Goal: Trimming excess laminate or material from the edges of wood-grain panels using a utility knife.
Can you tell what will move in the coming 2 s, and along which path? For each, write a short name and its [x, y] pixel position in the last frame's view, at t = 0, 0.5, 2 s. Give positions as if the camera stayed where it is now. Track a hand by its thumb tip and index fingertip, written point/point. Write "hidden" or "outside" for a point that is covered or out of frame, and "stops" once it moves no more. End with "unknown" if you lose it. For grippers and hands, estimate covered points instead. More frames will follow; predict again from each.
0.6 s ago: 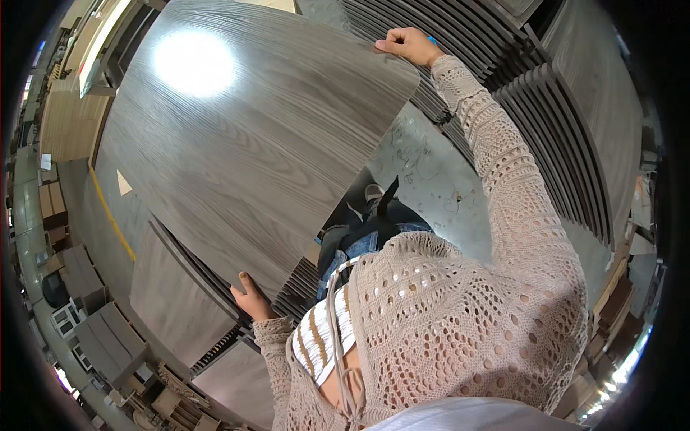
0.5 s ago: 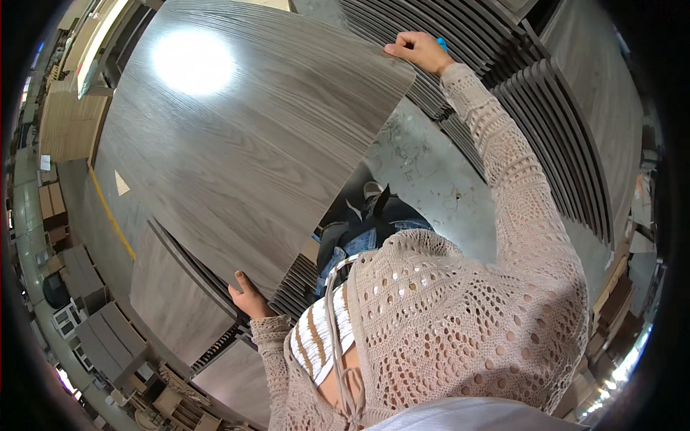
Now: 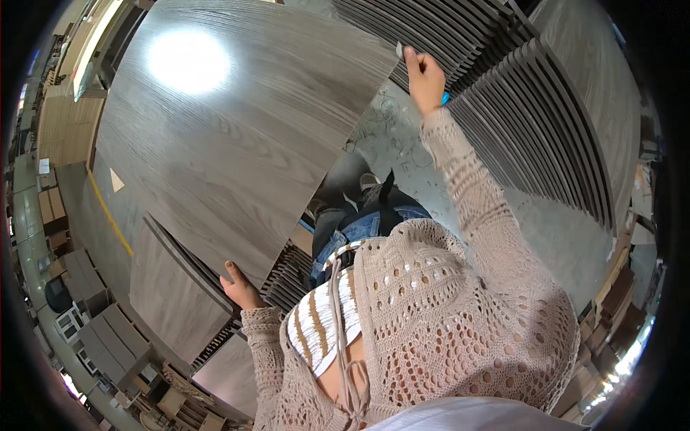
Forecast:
large grey wood-grain panel: [235, 127] [237, 131] [226, 137]
small metal trimming blade: [399, 50] [351, 86] [319, 47]
left hand: [228, 262]/[224, 269] [234, 256]/[245, 257] [251, 201]/[237, 214]
right hand: [396, 58]/[403, 73] [352, 82]/[373, 94] [318, 49]/[336, 57]

